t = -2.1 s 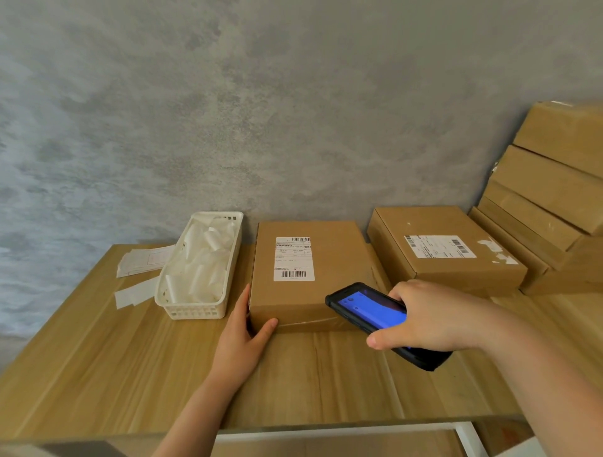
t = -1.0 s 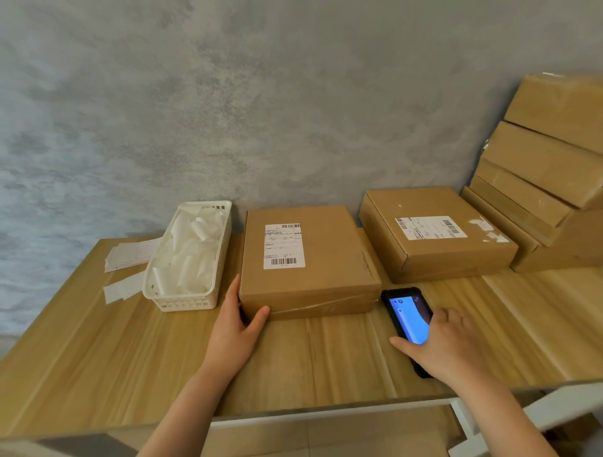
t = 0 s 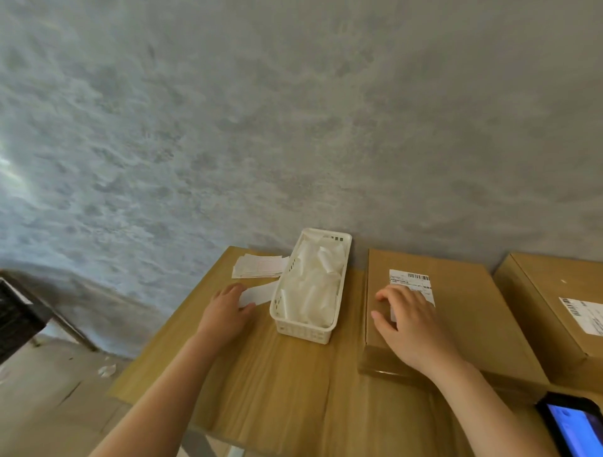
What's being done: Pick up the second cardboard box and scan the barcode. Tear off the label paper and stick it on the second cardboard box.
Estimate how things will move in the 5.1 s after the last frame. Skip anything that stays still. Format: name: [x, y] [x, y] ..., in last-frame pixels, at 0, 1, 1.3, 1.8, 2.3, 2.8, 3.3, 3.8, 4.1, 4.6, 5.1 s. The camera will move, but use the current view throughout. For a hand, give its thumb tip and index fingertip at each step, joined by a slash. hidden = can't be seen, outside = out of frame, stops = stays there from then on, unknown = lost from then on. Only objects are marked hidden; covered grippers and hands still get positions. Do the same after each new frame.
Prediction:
white label with red stamp: [251, 296] [250, 260] [326, 281] [427, 330] [454, 337] [465, 343] [478, 345] [481, 348] [483, 345] [482, 340] [479, 335]
left hand: [253, 302]/[245, 284] [237, 268]/[240, 273] [299, 272]/[294, 304] [396, 297]/[386, 336] [406, 325]/[413, 333] [416, 333]/[421, 340] [446, 335]/[442, 345] [426, 336]/[429, 343] [431, 341]/[436, 349] [441, 338]/[447, 349] [472, 332]/[474, 337]
right hand: [373, 309]/[376, 297] [372, 310]/[374, 297] [396, 293]/[391, 291] [439, 314]/[436, 315] [461, 319]/[461, 322] [471, 323]/[471, 329] [481, 324]/[481, 322] [487, 322]/[487, 322] [488, 318]/[489, 321] [485, 315]/[489, 294] [479, 338]/[476, 342]

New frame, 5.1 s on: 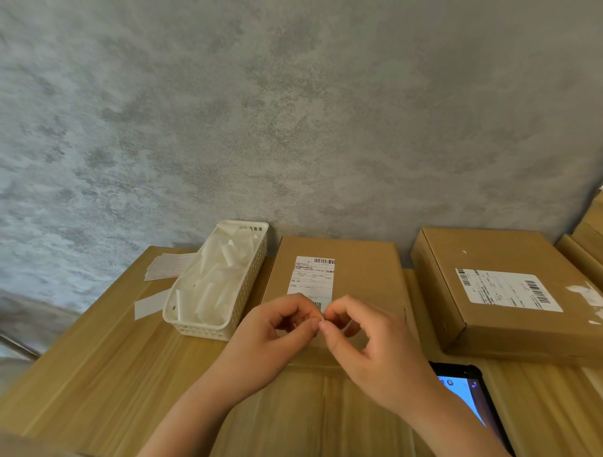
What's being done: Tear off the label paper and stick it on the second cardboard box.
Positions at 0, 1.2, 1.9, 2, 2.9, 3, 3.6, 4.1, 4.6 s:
white label with red stamp: [323, 323] [330, 281] [334, 278] [339, 281] [369, 326] [369, 326] [369, 331] stops
left hand: [321, 320]/[327, 325] [191, 289]/[185, 295] [181, 287]/[187, 281] [184, 288]/[189, 280] [333, 329]/[338, 322] [334, 329]/[339, 323] [339, 330]/[342, 310] [340, 331]/[342, 312] [320, 327]/[324, 303]
right hand: [321, 328]/[323, 331] [347, 274]/[341, 284] [358, 277]/[347, 277] [366, 281]/[356, 281] [407, 345]/[396, 337] [406, 346]/[395, 337] [408, 349]/[398, 345] [391, 336]/[381, 313] [403, 340]/[401, 302]

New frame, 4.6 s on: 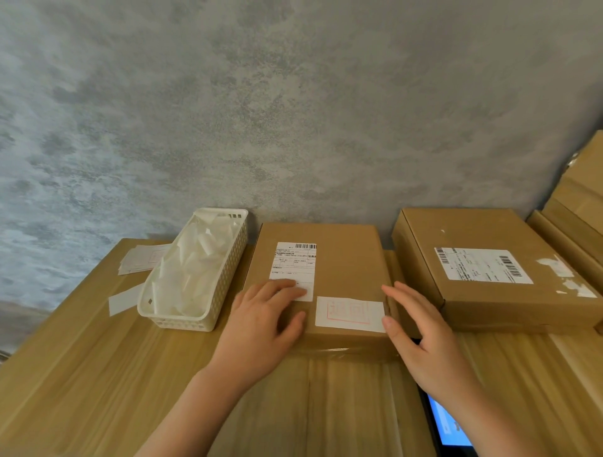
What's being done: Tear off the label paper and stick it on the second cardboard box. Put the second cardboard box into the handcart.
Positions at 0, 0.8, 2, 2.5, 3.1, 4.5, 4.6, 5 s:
flat cardboard box with shipping label: [318, 284] [325, 275] outside outside outside outside outside outside
white label with red stamp: [350, 315] [364, 317] outside outside outside outside outside outside
left hand: [303, 312]/[306, 288] [232, 294]/[256, 295] outside outside outside outside outside outside
right hand: [385, 320]/[382, 283] [412, 285]/[393, 284] outside outside outside outside outside outside

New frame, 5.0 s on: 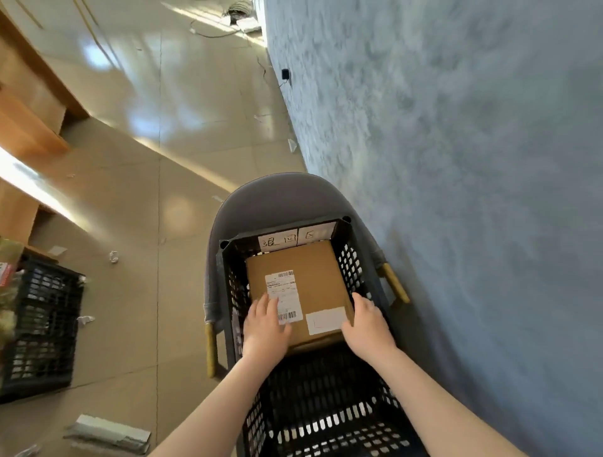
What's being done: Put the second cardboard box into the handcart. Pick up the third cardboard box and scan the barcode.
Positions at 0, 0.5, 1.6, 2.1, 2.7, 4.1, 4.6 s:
left hand: [289, 318]/[272, 291] outside/[409, 452] unknown
right hand: [344, 317]/[356, 290] outside unknown

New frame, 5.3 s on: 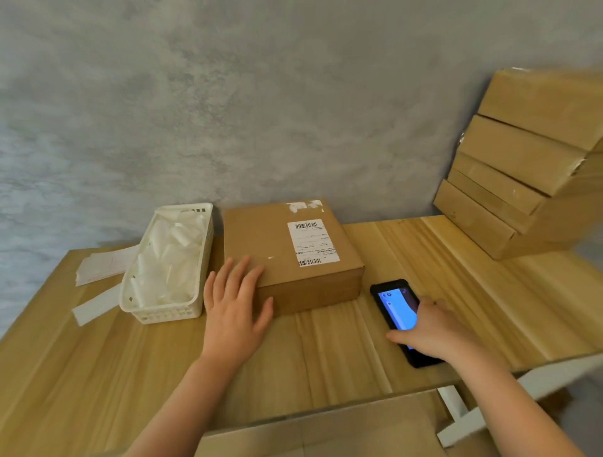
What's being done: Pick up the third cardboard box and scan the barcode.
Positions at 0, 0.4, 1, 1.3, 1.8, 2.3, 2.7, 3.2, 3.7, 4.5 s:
black handheld barcode scanner: [403, 318] [402, 261] [357, 261] [359, 257] [397, 293] [398, 319] [387, 316] stops
white label with red stamp: [97, 305] [97, 305] [97, 305] [97, 305] [97, 305] [97, 305] [97, 305] [97, 305] [114, 301] [152, 280]
left hand: [269, 300]/[259, 270] [262, 305]/[226, 262] [245, 293]/[221, 266] [244, 293]/[223, 265] [243, 294]/[219, 265] [244, 294]/[225, 264] [229, 301]/[212, 265] [95, 300]/[96, 283] [102, 304]/[99, 298] [120, 266]/[117, 302]
right hand: [387, 336]/[416, 311] [387, 283]/[413, 266] [338, 273]/[376, 270] [340, 268]/[378, 265] [380, 305]/[408, 301] [380, 329]/[417, 310] [348, 252]/[362, 228] [218, 251]/[222, 240] [218, 254]/[222, 244] [180, 277]/[178, 257]

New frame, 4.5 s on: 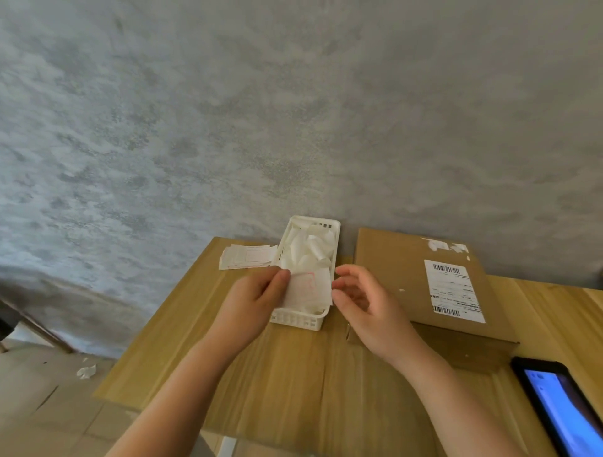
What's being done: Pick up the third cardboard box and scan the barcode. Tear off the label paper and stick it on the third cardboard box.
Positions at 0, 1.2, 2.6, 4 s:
white label with red stamp: [306, 289] [355, 327] [338, 342] [337, 330]
left hand: [287, 271]/[276, 301] [311, 319]/[318, 326] [299, 337]/[298, 346] [337, 320]/[339, 325]
right hand: [332, 293]/[332, 273] [374, 316]/[363, 312] [357, 324]/[348, 325] [339, 324]/[338, 329]

